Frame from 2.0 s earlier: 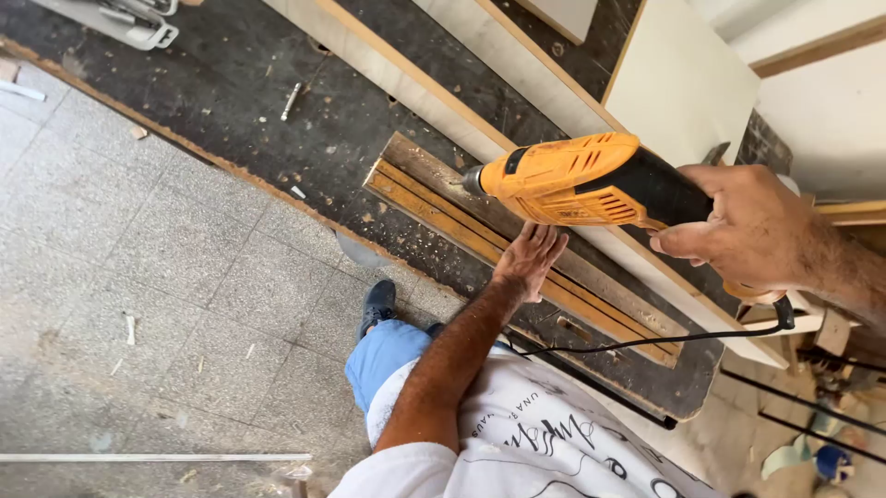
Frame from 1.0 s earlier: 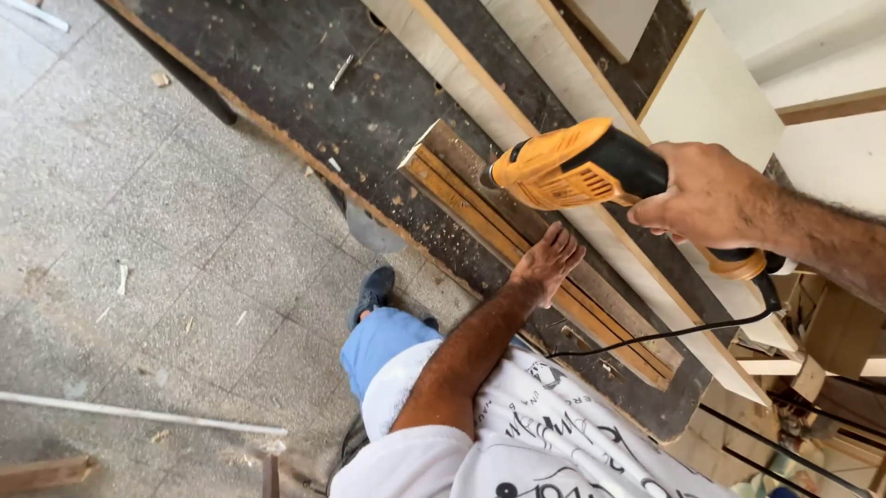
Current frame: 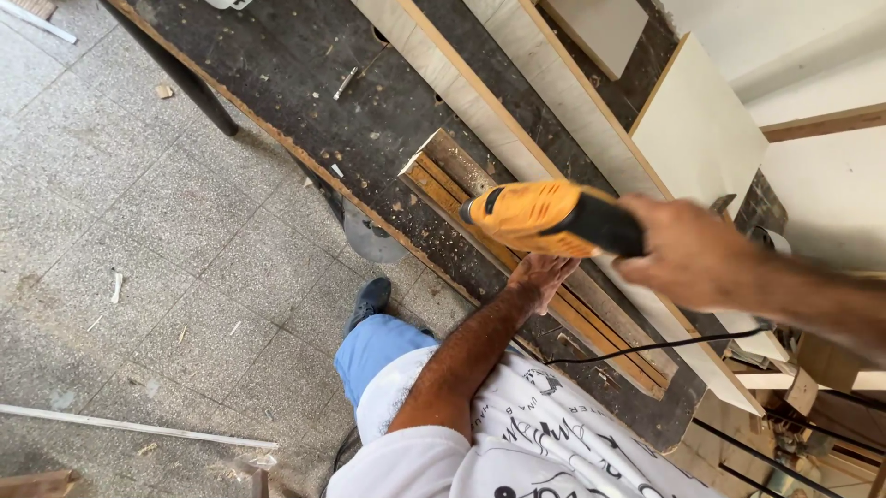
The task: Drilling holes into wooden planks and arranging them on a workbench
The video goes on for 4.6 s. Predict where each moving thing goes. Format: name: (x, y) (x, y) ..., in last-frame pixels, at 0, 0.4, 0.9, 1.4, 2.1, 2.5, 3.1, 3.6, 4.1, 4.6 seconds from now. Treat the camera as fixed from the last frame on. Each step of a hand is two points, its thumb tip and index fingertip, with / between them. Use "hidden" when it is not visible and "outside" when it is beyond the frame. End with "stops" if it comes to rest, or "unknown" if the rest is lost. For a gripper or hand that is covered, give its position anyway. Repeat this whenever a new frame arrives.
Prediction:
orange and black corded drill: (551, 220) (548, 218) (787, 382) (774, 470) (767, 456) (740, 432) (741, 438) (738, 438) (575, 397) (464, 288)
thin drill bit: hidden hidden hidden hidden hidden hidden hidden (659, 317) (485, 269) (380, 149)
left hand: (545, 320)/(580, 260) (541, 319)/(582, 259) (537, 321)/(568, 264) (535, 319)/(565, 254) (534, 317)/(567, 254) (533, 318)/(564, 253) (532, 318)/(563, 255) (615, 351)/(619, 305) (555, 302)/(548, 311) (431, 171)/(434, 176)
right hand: (624, 272)/(609, 221) (614, 267)/(612, 227) (854, 483)/(854, 428) outside outside (772, 495)/(780, 482) outside/(782, 496) outside (580, 467)/(566, 406) (466, 357)/(473, 328)

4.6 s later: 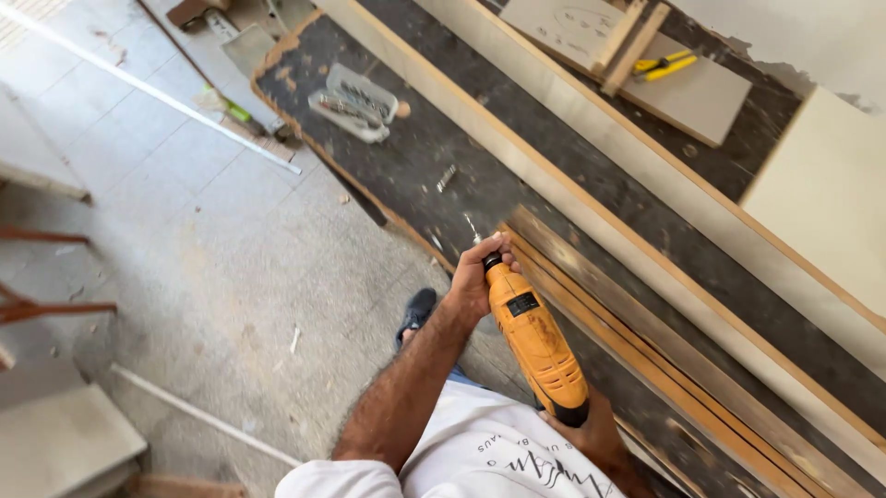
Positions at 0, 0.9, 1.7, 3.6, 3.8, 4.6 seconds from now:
orange and black corded drill: (536, 343) (452, 218) (471, 222) (520, 317) (520, 325) (545, 372)
thin drill bit: (469, 224) (383, 153) stops
thicker twist drill bit: hidden hidden hidden hidden (449, 203) (493, 222)
left hand: (502, 238)/(506, 242) (434, 137)/(439, 161) (379, 110)/(350, 100) (443, 207)/(449, 198) (459, 204)/(467, 216) (519, 244)/(535, 276)
right hand: (540, 414)/(551, 388) (443, 278)/(442, 263) (457, 280)/(457, 268) (518, 393)/(516, 379) (529, 408)/(525, 390) (544, 438)/(567, 397)

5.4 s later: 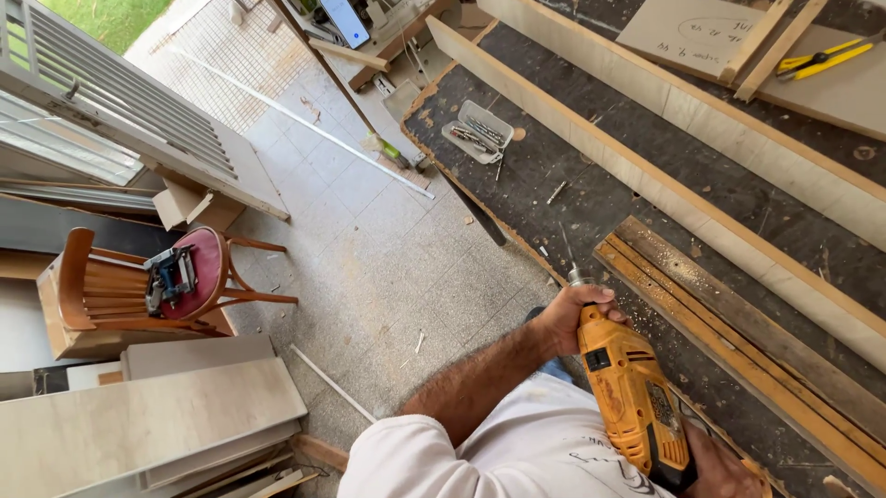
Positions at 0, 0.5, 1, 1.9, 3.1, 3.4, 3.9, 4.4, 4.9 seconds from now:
orange and black corded drill: (630, 394) (667, 416) (854, 424) (840, 324) (822, 300) (814, 293) (762, 273) (817, 338) (841, 244)
thicker twist drill bit: (566, 243) (618, 267) (706, 258) (674, 261) (670, 258) (670, 255) (655, 242) (677, 270) (673, 252)
left hand: (612, 297)/(603, 306) (658, 306)/(651, 324) (717, 403)/(787, 345) (750, 375)/(791, 369) (744, 360)/(791, 357) (730, 342)/(782, 350) (734, 345)/(770, 340) (724, 348)/(771, 360) (728, 349)/(791, 341)
right hand: (680, 469)/(678, 412) (697, 493)/(714, 457) outside outside outside outside (882, 294)/(862, 260) (868, 403)/outside outside

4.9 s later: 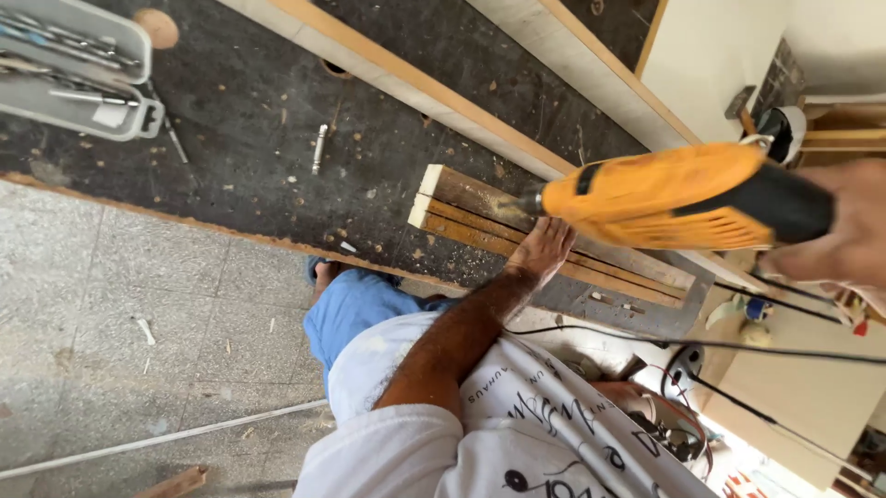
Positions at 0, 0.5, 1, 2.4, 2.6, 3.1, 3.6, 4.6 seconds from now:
orange and black corded drill: (671, 198) (621, 311) (685, 221) (650, 227) (663, 258) (691, 321) (670, 326) (648, 327)
thicker twist drill bit: (509, 203) (506, 217) (512, 205) hidden (513, 214) (510, 236) (501, 247) (495, 248)
left hand: (538, 246)/(579, 226) (538, 239)/(571, 227) (547, 248)/(575, 222) (528, 244)/(568, 226) (535, 242)/(565, 227) (554, 244)/(565, 222) (566, 235)/(571, 215) (555, 243)/(575, 218)
right hand: (764, 275)/(755, 226) (713, 392)/(713, 323) (763, 303)/(760, 280) (723, 314)/(731, 266) (733, 347)/(732, 303) (759, 422)/(755, 361) (727, 416)/(730, 368) (748, 408)/(737, 328)

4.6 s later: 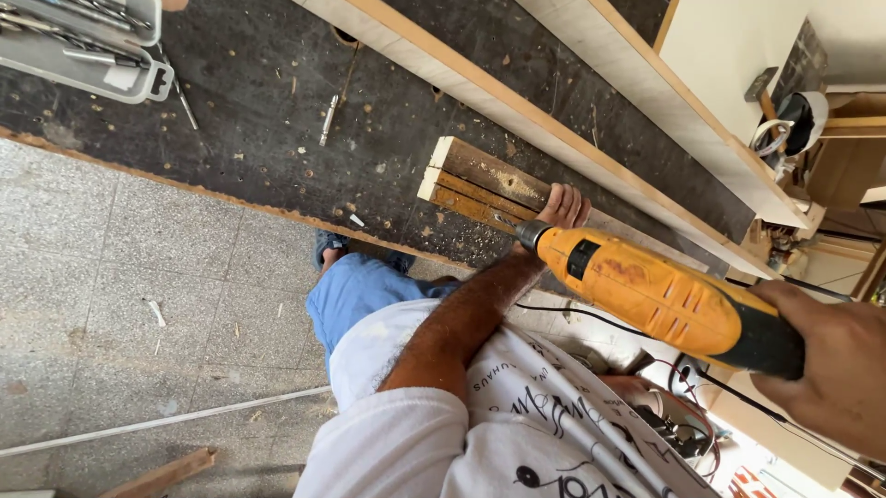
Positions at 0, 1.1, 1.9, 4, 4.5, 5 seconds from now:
orange and black corded drill: (658, 297) (619, 304) (609, 303) (803, 377) (819, 355) (821, 341)
thicker twist drill bit: (504, 220) hidden hidden (706, 284) (735, 289) (736, 289)
left hand: (563, 224)/(584, 198) (563, 237)/(586, 208) (550, 213)/(574, 195) (611, 303)/(649, 236) (633, 296)/(653, 240) (632, 294)/(653, 242)
right hand: (759, 376)/(750, 297) (726, 372)/(721, 307) (715, 388)/(708, 301) (829, 445)/(842, 416) (855, 415)/(854, 388) (864, 395)/(870, 373)

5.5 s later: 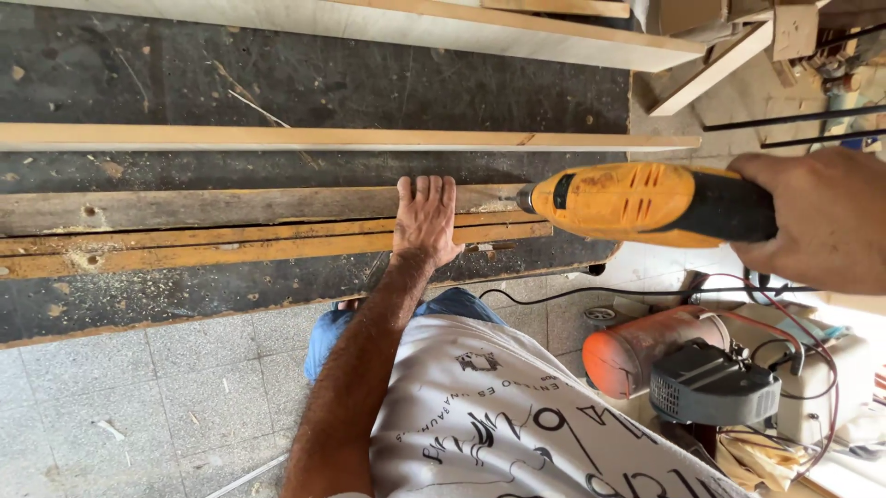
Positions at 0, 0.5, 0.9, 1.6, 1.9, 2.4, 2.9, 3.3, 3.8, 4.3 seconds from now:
orange and black corded drill: (645, 205) (650, 212) (611, 249) (629, 248) (621, 168) (661, 225) (593, 208) (649, 207) (688, 249) (684, 268)
thicker twist drill bit: (507, 198) (508, 197) (504, 200) (507, 201) (506, 192) (512, 196) (512, 194) (512, 192) (533, 218) (530, 228)
right hand: (744, 244)/(734, 197) (741, 256)/(735, 214) (703, 298)/(705, 251) (704, 317)/(711, 257) (711, 216)/(707, 177) (726, 297)/(733, 265) (714, 235)/(689, 209) (715, 280)/(721, 251) (760, 324)/(765, 264) (753, 349)/(756, 310)

